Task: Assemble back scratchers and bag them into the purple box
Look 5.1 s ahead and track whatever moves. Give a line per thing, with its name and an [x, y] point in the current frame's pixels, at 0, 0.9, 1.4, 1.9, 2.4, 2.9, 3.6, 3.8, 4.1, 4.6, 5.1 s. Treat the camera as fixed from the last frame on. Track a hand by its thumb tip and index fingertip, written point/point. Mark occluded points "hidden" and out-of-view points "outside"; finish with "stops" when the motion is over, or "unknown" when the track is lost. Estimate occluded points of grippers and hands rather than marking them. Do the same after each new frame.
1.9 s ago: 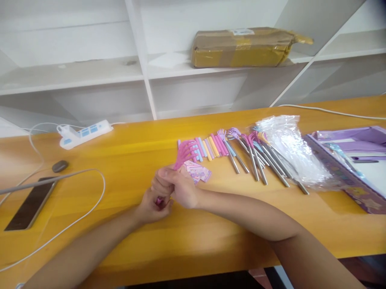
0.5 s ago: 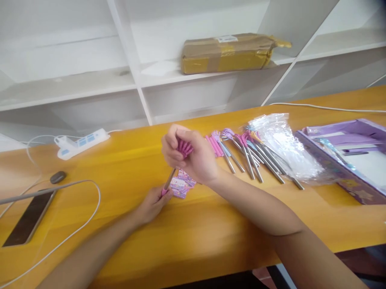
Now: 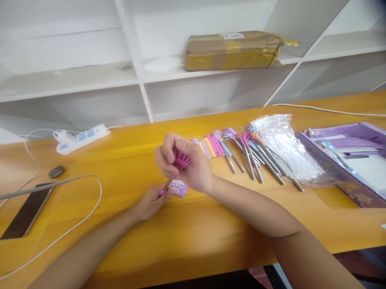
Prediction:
pink telescopic back scratcher: [171, 178] [161, 187] [161, 188] [168, 185] [188, 204] [196, 194] [293, 187] [301, 188] [249, 186] [182, 201] [183, 206]
left hand: [173, 189]/[163, 198] [165, 184]/[163, 196] unknown
right hand: [175, 140]/[173, 158] [155, 174]/[152, 195] [155, 175]/[151, 193] [171, 162]/[159, 174] [198, 188]/[174, 187] [223, 158]/[201, 170] outside outside [376, 125]/[324, 145] [210, 167]/[190, 190] [202, 183]/[181, 203]

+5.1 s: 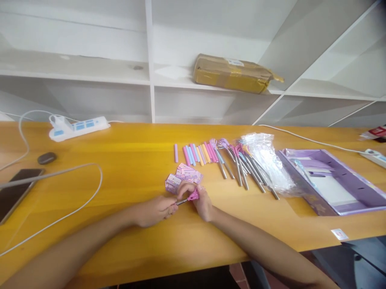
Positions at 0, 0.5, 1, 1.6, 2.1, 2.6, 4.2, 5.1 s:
pink telescopic back scratcher: [180, 202] [181, 200] [182, 199] [256, 187] [286, 200] [275, 191] [183, 196] [288, 199]
left hand: [180, 206]/[170, 214] [180, 204]/[178, 215] [180, 204]/[182, 210] [180, 211]/[190, 212] [183, 216]/[181, 223] [183, 212]/[176, 220] [183, 199]/[173, 208] [187, 213]/[174, 218]
right hand: [200, 183]/[179, 200] [189, 187]/[179, 199] [198, 181]/[184, 197] [343, 153]/[337, 159] unknown

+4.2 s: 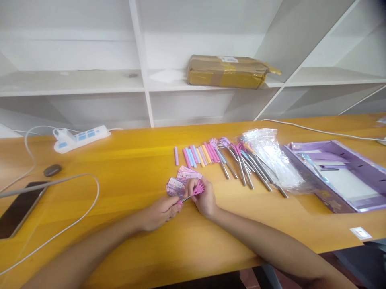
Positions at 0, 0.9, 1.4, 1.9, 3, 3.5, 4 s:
pink telescopic back scratcher: [184, 200] [295, 199] [296, 200] [283, 183] [187, 208] [184, 200] [185, 198]
left hand: [184, 203]/[175, 213] [189, 217]/[177, 223] [190, 222]/[176, 228] [187, 217]/[175, 223] [188, 211]/[177, 223] [184, 205]/[174, 214] [182, 203]/[175, 211]

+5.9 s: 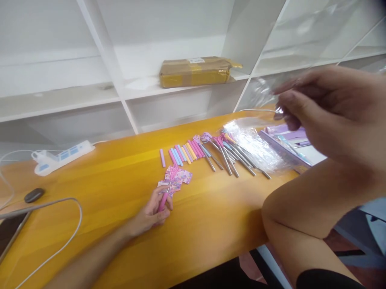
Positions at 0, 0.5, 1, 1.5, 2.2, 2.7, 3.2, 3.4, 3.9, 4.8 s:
pink telescopic back scratcher: [168, 190] [161, 182] [145, 177] [162, 155] [175, 194] [170, 194] [169, 194] [169, 194] [170, 193] [160, 188]
clear plastic bag: [265, 98] [163, 166] [127, 190] [138, 190] [129, 185] [131, 184] [133, 183] [133, 183] [133, 185] [136, 185]
left hand: [168, 211]/[168, 187] [158, 220]/[166, 185] [152, 189]/[160, 189] [148, 185]/[150, 181] [147, 182]/[144, 183] [149, 183]/[147, 185] [148, 182]/[147, 184] [149, 183]/[148, 184] stops
right hand: [285, 97]/[273, 93] [166, 157]/[161, 158] [158, 162]/[155, 157] [160, 149]/[161, 158] [192, 191]/[190, 199] [185, 192]/[183, 197] [182, 191]/[181, 197] [180, 189]/[181, 195] [181, 182]/[182, 190] [179, 188]/[182, 191]

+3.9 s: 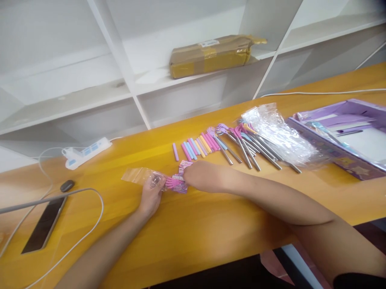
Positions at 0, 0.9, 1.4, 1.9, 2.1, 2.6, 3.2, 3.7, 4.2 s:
pink telescopic back scratcher: [184, 185] [174, 181] [168, 179] [165, 178] [159, 178] [159, 178] [146, 172] [145, 170] [149, 170]
clear plastic bag: [148, 177] [151, 178] [149, 176] [150, 175] [150, 176] [146, 173] [144, 171] [144, 169] [147, 168]
left hand: [165, 177]/[164, 177] [165, 177]/[165, 177] [162, 176]/[161, 177] [161, 175]/[162, 175] [164, 176]/[165, 176] [164, 177]/[165, 177] [169, 181]/[169, 183] [166, 180]/[167, 181] [164, 180]/[167, 186]
right hand: [195, 176]/[196, 183] [193, 181]/[196, 184] [193, 185]/[197, 183] [194, 181]/[198, 186] [191, 179]/[194, 185] [191, 176]/[190, 182] [173, 182]/[176, 177] [180, 181]/[174, 181] [169, 185]/[167, 183]

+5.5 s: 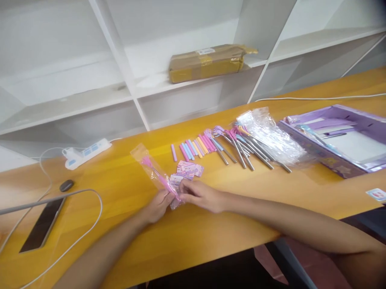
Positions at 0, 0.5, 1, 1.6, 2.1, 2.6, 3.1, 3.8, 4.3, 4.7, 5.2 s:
pink telescopic back scratcher: [161, 178] [169, 179] [175, 180] [178, 186] [179, 191] [192, 211] [195, 232] [197, 236] stops
clear plastic bag: [157, 174] [165, 173] [172, 173] [172, 176] [174, 179] [191, 205] [192, 223] [193, 226] [193, 228] [194, 228] [195, 226]
left hand: [174, 193]/[177, 205] [184, 204]/[189, 210] [186, 209]/[191, 210] [188, 212]/[193, 215] [190, 216]/[191, 217] [186, 213]/[188, 211] [175, 186]/[176, 189] [173, 186]/[168, 183] [170, 186]/[172, 188] [173, 186]/[179, 185] [172, 188]/[181, 181]
right hand: [178, 197]/[185, 196] [186, 211]/[189, 210] [189, 207]/[192, 212] [193, 217]/[202, 214] [193, 220]/[202, 217] [188, 207]/[190, 208] [192, 185]/[193, 188] [194, 173]/[191, 163] [194, 171]/[192, 166] [194, 169]/[194, 169] [198, 170]/[195, 170]

